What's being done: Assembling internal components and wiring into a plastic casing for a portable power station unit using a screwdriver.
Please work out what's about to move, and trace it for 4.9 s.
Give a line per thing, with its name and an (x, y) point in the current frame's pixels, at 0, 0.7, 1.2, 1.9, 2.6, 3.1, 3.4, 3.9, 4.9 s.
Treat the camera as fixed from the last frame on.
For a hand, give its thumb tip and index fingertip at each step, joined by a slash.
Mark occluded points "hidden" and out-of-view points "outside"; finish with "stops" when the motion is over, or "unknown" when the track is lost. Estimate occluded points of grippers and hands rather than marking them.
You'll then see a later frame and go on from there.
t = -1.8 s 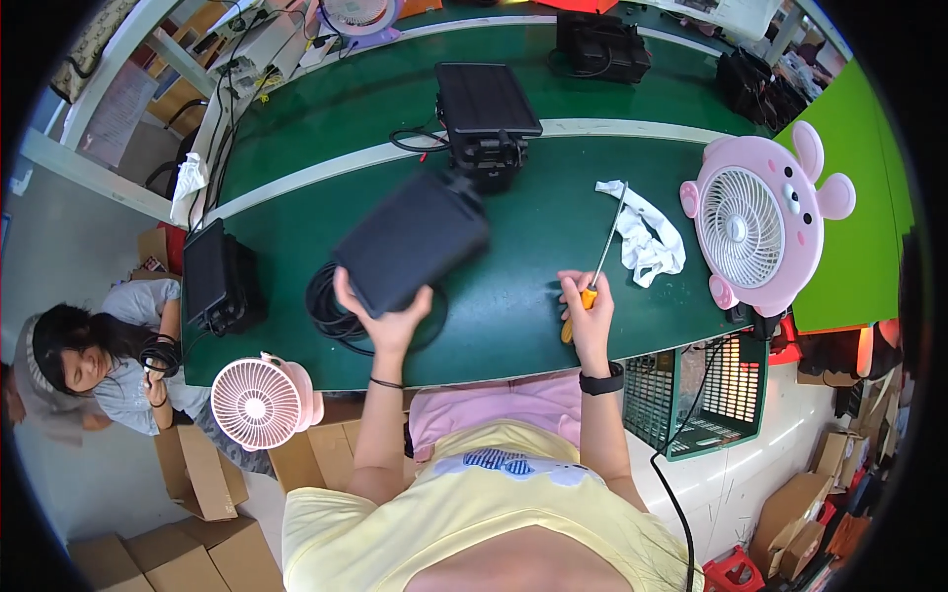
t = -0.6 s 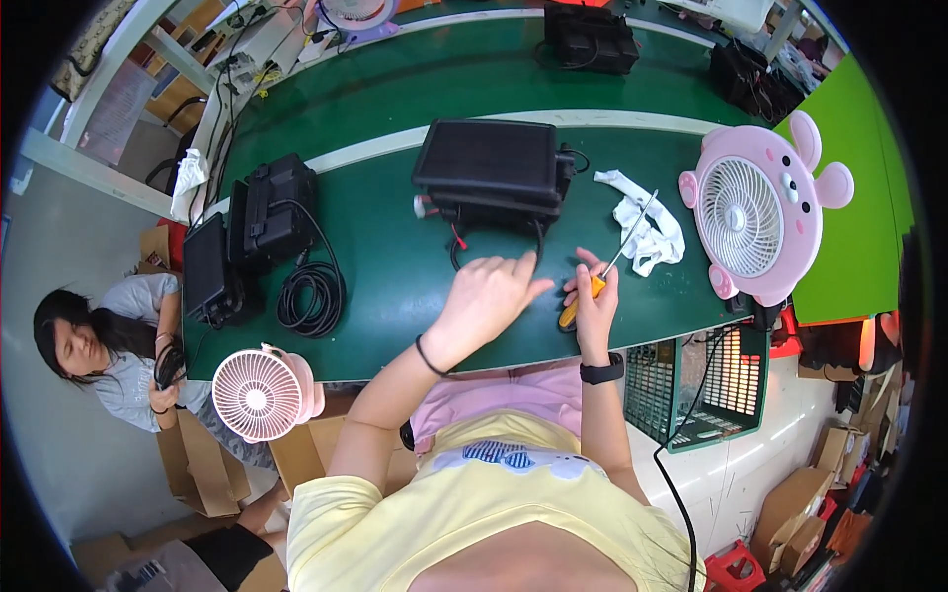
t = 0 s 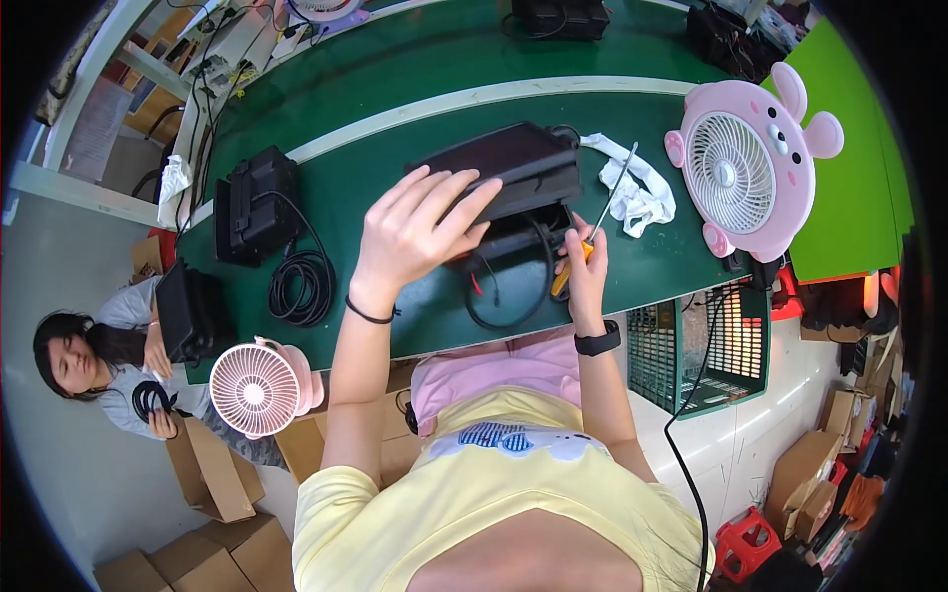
orange-handled screwdriver: (588, 243) (584, 258) (589, 263) (589, 262) (585, 257) (586, 259) (582, 258) (580, 259) (566, 131)
coiled black cable: hidden (504, 224) (339, 231) (344, 264) stops
white component with red wire: hidden hidden (455, 277) (500, 310) (460, 292) (444, 312) (436, 221) (458, 210) hidden
left hand: (474, 214)/(489, 180) (495, 244)/(499, 204) (349, 289)/(364, 253) (478, 299)/(488, 277) (438, 254)/(444, 220) (463, 282)/(478, 266) (450, 221)/(455, 180) (463, 214)/(459, 206) (509, 266)/(559, 234)
right hand: (569, 228)/(578, 239) (561, 245)/(569, 241) (570, 249)/(577, 237) (571, 247)/(576, 231) (560, 246)/(567, 236) (561, 247)/(569, 239) (556, 248)/(564, 238) (554, 247)/(566, 233) (543, 133)/(555, 131)

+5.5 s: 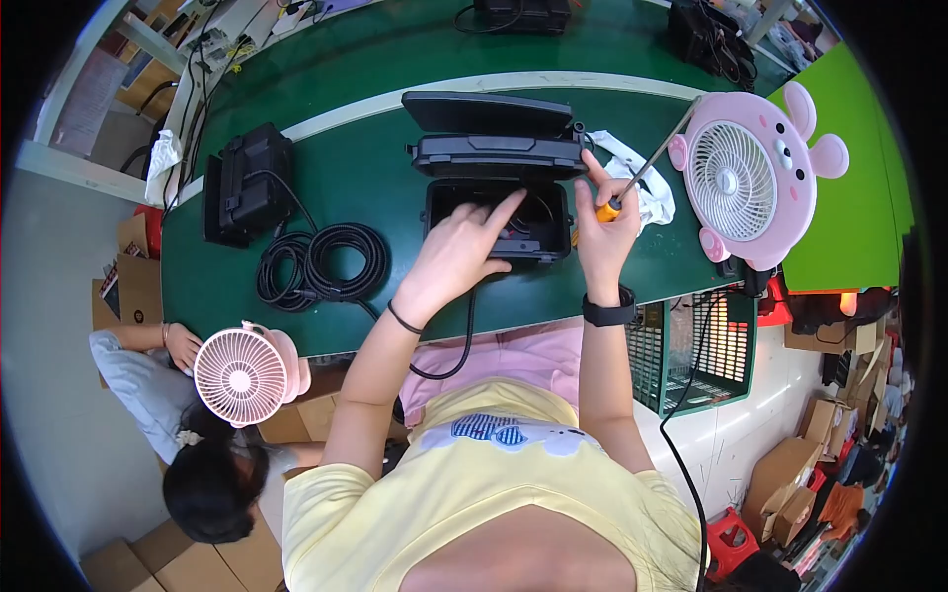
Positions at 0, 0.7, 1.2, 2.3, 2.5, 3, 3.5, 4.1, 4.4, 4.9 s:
orange-handled screwdriver: (615, 204) (605, 211) (579, 235) (576, 226) (574, 221) (578, 201) (571, 173) (571, 228) (555, 248) (543, 247)
black plastic power station case: (496, 185) (494, 182) (496, 186) (492, 177) (489, 178) (489, 176) (486, 152) (439, 153) stops
left hand: (502, 268)/(519, 194) (469, 249)/(457, 210) (473, 218)/(422, 196) (467, 209)/(437, 193) (468, 208)/(435, 194) (465, 200)/(434, 186) (444, 153)/(413, 121) (420, 175)/(373, 171) (415, 171)/(357, 142) (463, 144)/(443, 103)
right hand: (581, 179)/(602, 200) (578, 196)/(588, 203) (533, 240)/(572, 185) (539, 219)/(562, 193) (541, 217)/(555, 192) (541, 188)/(554, 184) (537, 156)/(555, 138) (557, 227)/(569, 199) (548, 256)/(555, 225) (543, 257)/(545, 230)

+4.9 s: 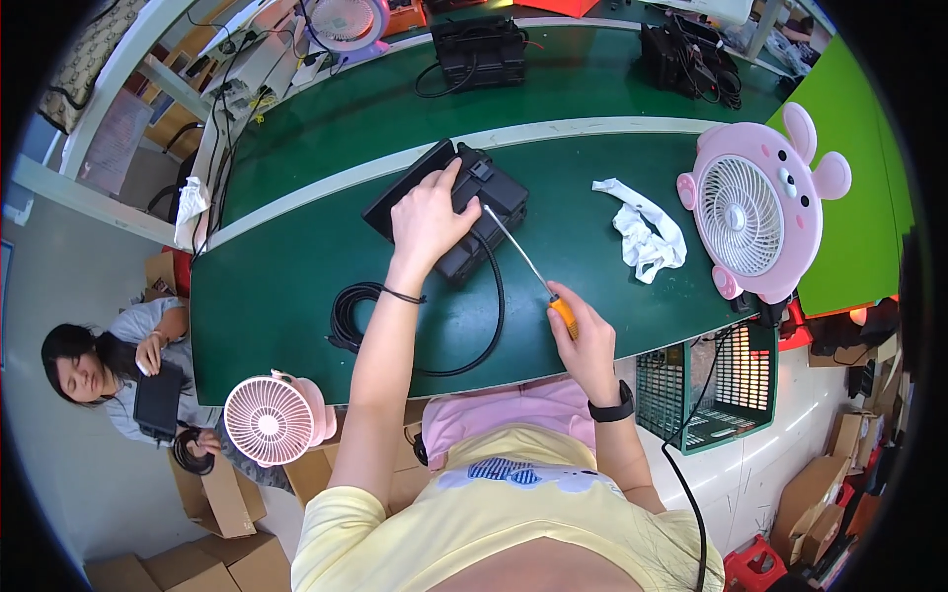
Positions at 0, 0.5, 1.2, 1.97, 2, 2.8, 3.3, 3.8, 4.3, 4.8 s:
orange-handled screwdriver: (555, 300) (542, 290) (544, 283) (540, 293) (541, 293) (529, 303) (531, 307) (579, 242) (579, 236) (579, 259)
black plastic power station case: (452, 207) (449, 210) (448, 210) (448, 210) (449, 210) (448, 211) (449, 214) (472, 283) (488, 316) (405, 279)
coiled black cable: (360, 315) (360, 315) (360, 315) (360, 315) (360, 315) (360, 315) (360, 315) (360, 315) (360, 315) (316, 309)
left hand: (476, 201)/(454, 160) (435, 182)/(437, 174) unknown
right hand: (556, 309)/(557, 283) (548, 303)/(542, 279) (550, 303)/(538, 278) (549, 303)/(540, 279) (548, 303)/(541, 277) (530, 323)/(521, 297) (532, 328)/(522, 300) (554, 249)/(562, 239) (541, 255)/(558, 239) (557, 266)/(560, 259)

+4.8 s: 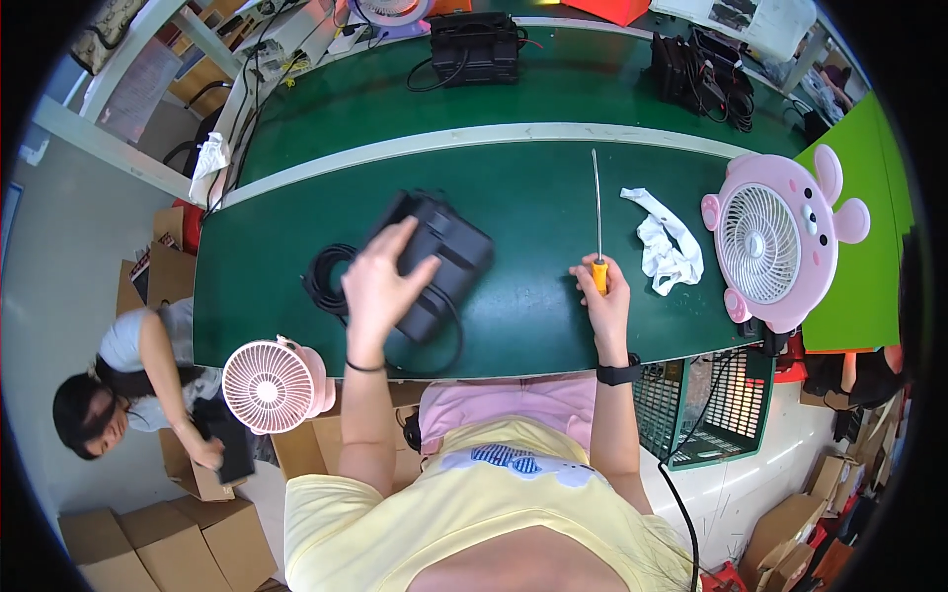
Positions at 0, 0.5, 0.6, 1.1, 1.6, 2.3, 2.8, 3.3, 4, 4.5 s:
orange-handled screwdriver: (600, 263) (590, 282) (590, 286) (591, 276) (604, 273) (618, 292) (617, 302) (616, 304) (614, 302) (613, 288)
black plastic power station case: (427, 260) (314, 207) stops
black plastic power station case: (474, 49) (474, 49) (474, 49) (465, 82) (517, 183) (515, 254) (523, 259) (527, 263) (527, 260) (525, 255)
coiled black cable: (335, 278) (273, 258) stops
coiled black cable: hidden hidden hidden (464, 68) (517, 170) (523, 285) (541, 285) (445, 225) (348, 230) (348, 230)
white component with red wire: hidden hidden hidden hidden hidden hidden hidden (558, 300) (558, 300) (519, 299)
left hand: (431, 260)/(408, 219) (436, 130)/(417, 95) (448, 121)/(425, 81) (481, 141)/(473, 151) (504, 215)/(486, 161) (485, 320)/(480, 286) (540, 312)/(551, 230) (401, 216)/(401, 201) (493, 344)/(514, 333) (502, 329)/(507, 307)
right hand: (578, 267)/(582, 261) (573, 286)/(579, 278) (573, 289)/(579, 281) (573, 278)/(578, 270) (586, 275)/(588, 268) (584, 298)/(602, 286) (590, 305)/(607, 292) (590, 306)/(605, 295) (589, 305)/(604, 294) (592, 291)/(601, 283)

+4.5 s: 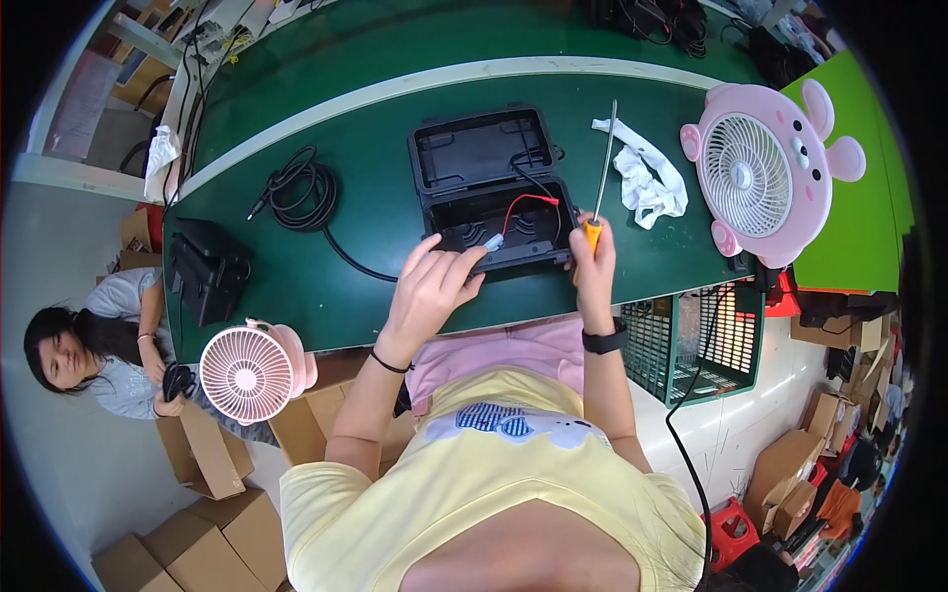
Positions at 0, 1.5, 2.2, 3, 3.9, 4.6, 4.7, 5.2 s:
orange-handled screwdriver: (594, 223) (616, 151) (621, 190) (582, 222) (582, 235) (581, 246) stops
left hand: (478, 276)/(480, 252) (489, 284)/(488, 263) (483, 252)/(413, 227) (468, 214)/(436, 195) (445, 216)/(426, 203) (436, 209)/(417, 201) (440, 211)/(419, 200) (439, 219)/(423, 215)
right hand: (572, 227)/(580, 219) (563, 153)/(595, 155) (575, 180)/(601, 194) (545, 227)/(589, 214) (543, 238)/(585, 225) (542, 244)/(583, 235) stops

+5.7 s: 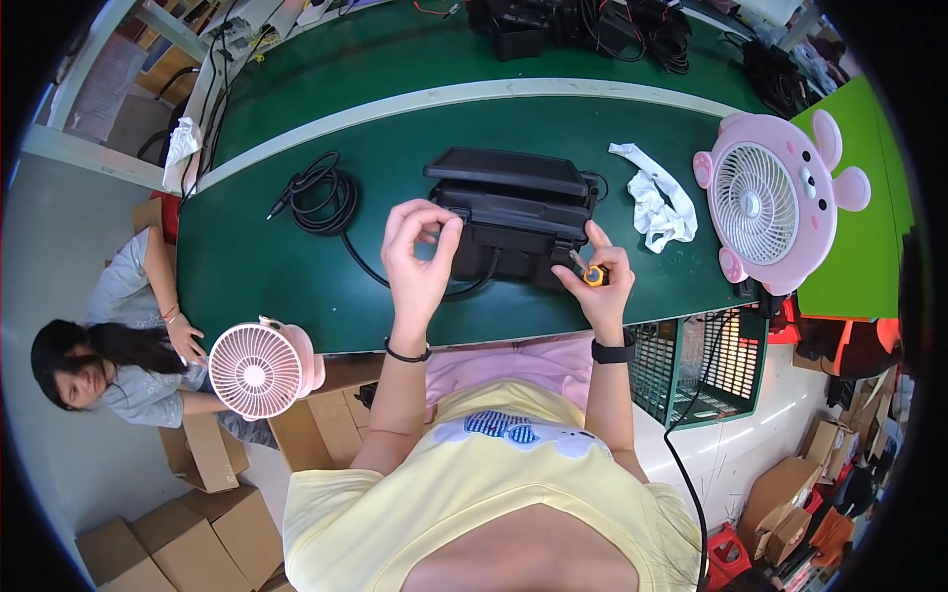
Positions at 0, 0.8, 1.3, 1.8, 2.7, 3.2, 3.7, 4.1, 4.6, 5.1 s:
orange-handled screwdriver: (592, 272) (595, 221) (599, 206) (590, 217) (553, 239) (578, 245) (585, 252) (549, 273) (535, 275) (522, 293)
black plastic power station case: (510, 216) (506, 191) (507, 196) (504, 193) (500, 180) (479, 189) (472, 174) (467, 162) stops
left hand: (452, 225)/(442, 220) (454, 184)/(438, 151) (452, 191)/(434, 159) (452, 188)/(432, 157) (456, 172)/(433, 142) (442, 197)/(414, 169) (499, 175)/(486, 130) (447, 134)/(452, 133) (442, 136)/(450, 133) (437, 137)/(445, 134)
right hand: (554, 266)/(592, 261) (562, 221)/(586, 207) (566, 227)/(575, 210) (554, 225)/(558, 189) (542, 243)/(547, 194) (555, 246)/(577, 214) (575, 268)/(588, 232) (555, 283)/(551, 258) (541, 283)/(537, 257) (525, 299)/(513, 268)

